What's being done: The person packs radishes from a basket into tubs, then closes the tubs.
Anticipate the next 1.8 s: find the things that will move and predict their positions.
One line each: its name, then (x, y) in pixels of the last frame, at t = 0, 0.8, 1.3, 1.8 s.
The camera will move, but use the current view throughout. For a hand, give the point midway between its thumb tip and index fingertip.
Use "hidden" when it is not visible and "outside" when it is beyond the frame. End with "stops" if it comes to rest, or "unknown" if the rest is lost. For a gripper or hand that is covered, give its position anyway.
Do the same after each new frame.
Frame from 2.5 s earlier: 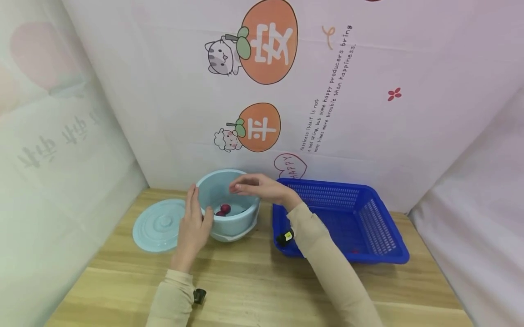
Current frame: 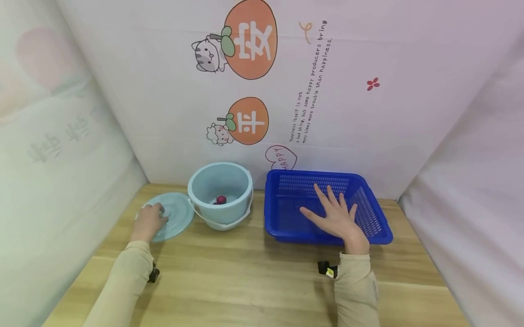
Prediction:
light blue round lid: (168, 215) (152, 202) (170, 185) (220, 184)
left hand: (170, 215) (154, 202) (172, 181) (221, 185)
right hand: (315, 197) (317, 199) (295, 198) (296, 204)

